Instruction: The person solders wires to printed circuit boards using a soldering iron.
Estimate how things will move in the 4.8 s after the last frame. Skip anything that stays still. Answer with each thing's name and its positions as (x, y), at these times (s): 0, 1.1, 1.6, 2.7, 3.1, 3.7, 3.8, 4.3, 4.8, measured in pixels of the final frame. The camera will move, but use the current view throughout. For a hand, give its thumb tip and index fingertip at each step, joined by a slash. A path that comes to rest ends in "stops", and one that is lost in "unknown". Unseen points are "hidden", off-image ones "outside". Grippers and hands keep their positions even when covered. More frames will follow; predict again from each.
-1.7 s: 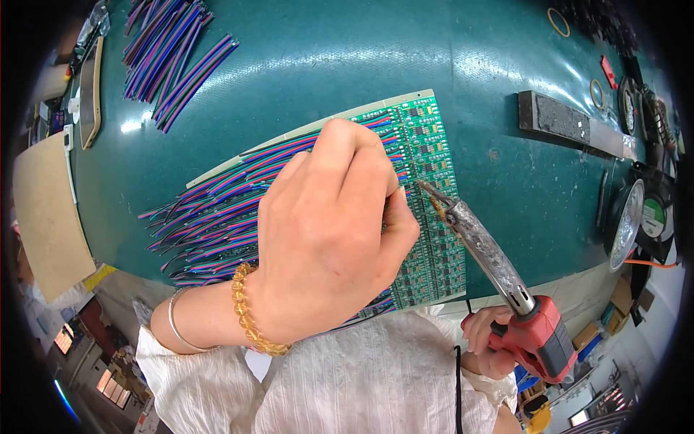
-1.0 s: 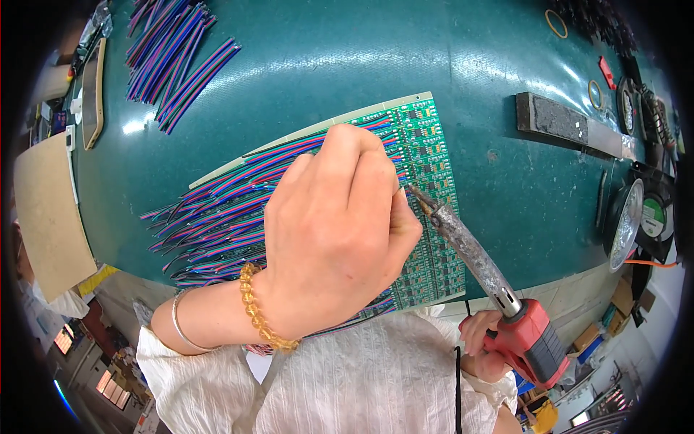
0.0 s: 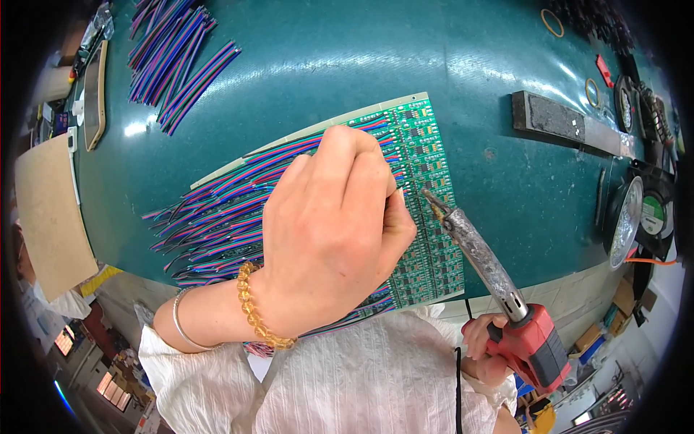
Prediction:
red soldering gun: (517, 315) (542, 287) (544, 292) (556, 307) (555, 310) (521, 307) (520, 307) (514, 317) (517, 316)
multicolored ribbon wire: (202, 90) (225, 56) (216, 64) (348, 215) (372, 207) (403, 198) stops
right hand: (486, 367)/(487, 313) (521, 346)/(523, 289) (516, 353)/(517, 289) (519, 370)/(526, 298) (522, 373)/(524, 302) (514, 356)/(495, 338) (510, 356)/(496, 332) (473, 356)/(476, 331) (490, 395)/(491, 328)

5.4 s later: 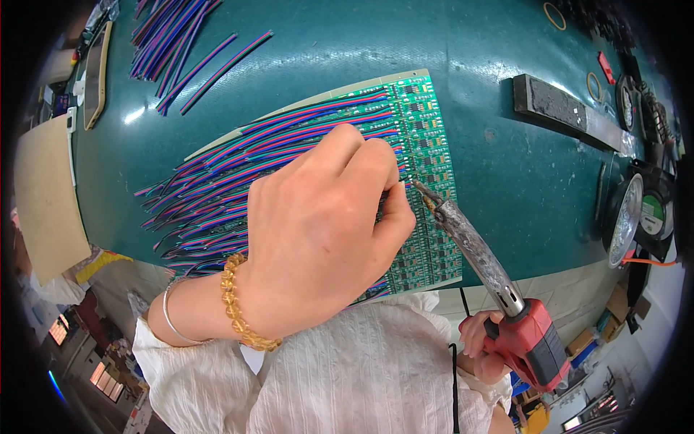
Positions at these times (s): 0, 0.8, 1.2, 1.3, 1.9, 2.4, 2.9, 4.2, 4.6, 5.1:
red soldering gun: (514, 310) (516, 308) (511, 304) (514, 308) (515, 309) (506, 308) (507, 307) (596, 308) (564, 303) (545, 301)
multicolored ribbon wire: (402, 182) (398, 180) (402, 180) (407, 179) (402, 182) (400, 184) (399, 184) (345, 172) hidden hidden
multicolored ribbon wire: (223, 69) (223, 69) (223, 69) (223, 69) (223, 69) (223, 69) (223, 69) (277, 37) (404, 205) (372, 207)
left hand: (375, 185)/(372, 185) (373, 184)/(373, 186) (372, 185)/(372, 187) (374, 185)/(374, 187) (374, 182)/(372, 187) (375, 187)/(371, 186) (373, 188)/(369, 187) (256, 49)/(252, 39) (355, 198)/(358, 193) (384, 203)/(380, 204)
right hand: (490, 384)/(490, 311) (478, 370)/(485, 318) (466, 354)/(468, 343) (466, 355)/(468, 344) (470, 355)/(472, 349) (464, 355)/(465, 347) (468, 356)/(472, 347) (561, 345)/(590, 320) (529, 356)/(537, 299) (516, 361)/(521, 294)

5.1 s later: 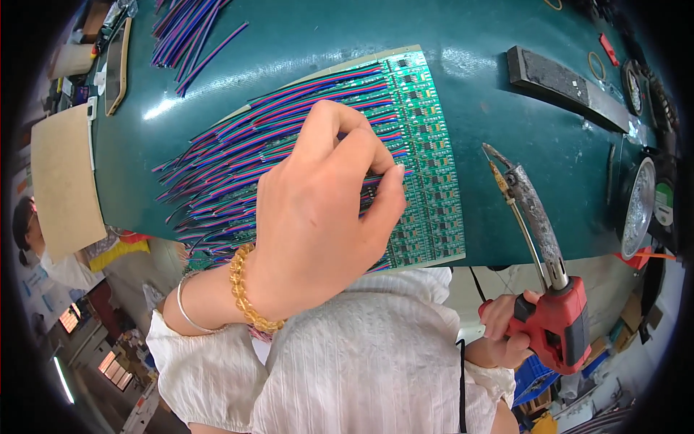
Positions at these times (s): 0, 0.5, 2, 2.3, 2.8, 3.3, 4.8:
red soldering gun: (554, 286) (532, 296) (529, 310) (523, 300) (523, 294) (513, 295) (556, 275)
multicolored ribbon wire: (372, 177) (395, 171) (392, 172) (392, 174) (392, 172) (386, 175) (351, 171)
left hand: (383, 172)/(378, 171) (383, 173)/(379, 170) (383, 172)/(379, 171) (383, 173)/(379, 170) (382, 171)/(377, 170) (382, 171)/(375, 168) (325, 74)/(302, 61)
right hand: (521, 351)/(530, 280) (504, 375)/(507, 294) (485, 373)/(496, 303) (479, 344)/(479, 335) (478, 350)/(479, 339) (473, 342)/(473, 337) (519, 348)/(529, 275)

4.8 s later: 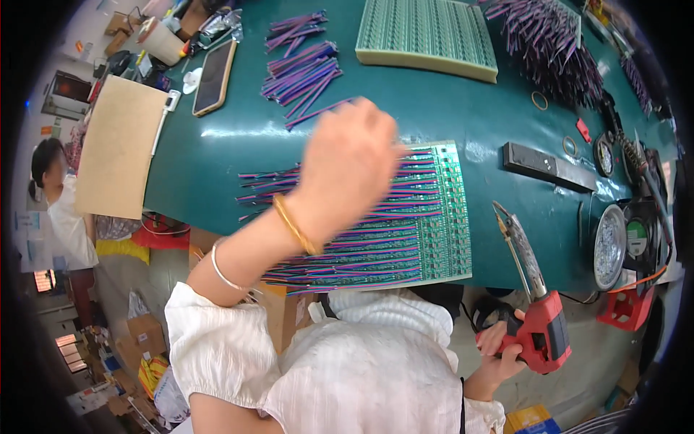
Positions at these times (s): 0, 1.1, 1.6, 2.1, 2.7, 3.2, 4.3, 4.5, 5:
red soldering gun: (537, 298) (544, 305) (553, 321) (520, 328) (509, 342) (515, 339) (528, 345) (521, 339) (511, 330)
multicolored ribbon wire: (322, 111) (427, 231) (418, 230) (416, 233) (417, 236) stops
left hand: (390, 150)/(378, 138) (418, 237)/(420, 233) (423, 229)/(420, 224) (415, 225)/(415, 223) (415, 225)/(416, 224) stops
right hand: (513, 355)/(517, 305) (520, 356)/(521, 305) (523, 368)/(526, 316) (494, 382)/(494, 328) (473, 378)/(481, 367) (478, 366)/(479, 371) (472, 372)/(477, 370) (489, 356)/(482, 369) (487, 353)/(481, 359)

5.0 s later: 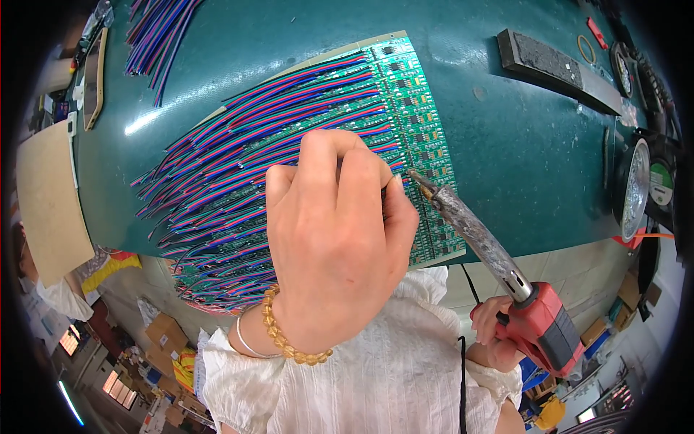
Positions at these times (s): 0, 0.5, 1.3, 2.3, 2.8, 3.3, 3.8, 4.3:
red soldering gun: (523, 294) (534, 290) (575, 256) (576, 268) (564, 289) (529, 299) (520, 310) (528, 310)
multicolored ribbon wire: (386, 184) (387, 182) (339, 197) stops
multicolored ribbon wire: hidden hidden (199, 11) (346, 238) (388, 201) (384, 201) (390, 202) hidden
left hand: (379, 183)/(379, 182) (380, 180)/(380, 180) (203, 29)/(199, 23) (338, 230)/(336, 230) (389, 202)/(388, 198) (382, 197)/(387, 198) (382, 199)/(388, 199) unknown
right hand: (494, 327)/(488, 328) (519, 347)/(509, 313) (551, 315)/(549, 265) (545, 336)/(540, 273) (531, 354)/(527, 285) (493, 349)/(493, 341) (480, 350)/(488, 340) (483, 353)/(486, 347)

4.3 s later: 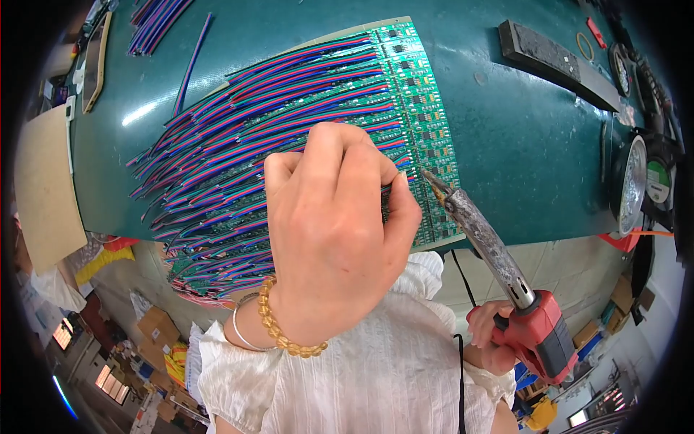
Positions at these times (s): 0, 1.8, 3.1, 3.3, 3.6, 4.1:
red soldering gun: (525, 302) (516, 296) (548, 269) (555, 262) (554, 263) (556, 273)
multicolored ribbon wire: hidden (384, 187) (393, 170) (344, 187) stops
multicolored ribbon wire: (191, 63) (191, 63) (191, 63) (191, 63) (202, 43) (193, 40)
right hand: (480, 345)/(483, 339) (475, 350)/(477, 335) (526, 340)/(521, 268) (536, 327)/(533, 262) (530, 330)/(528, 264) (529, 336)/(527, 272)

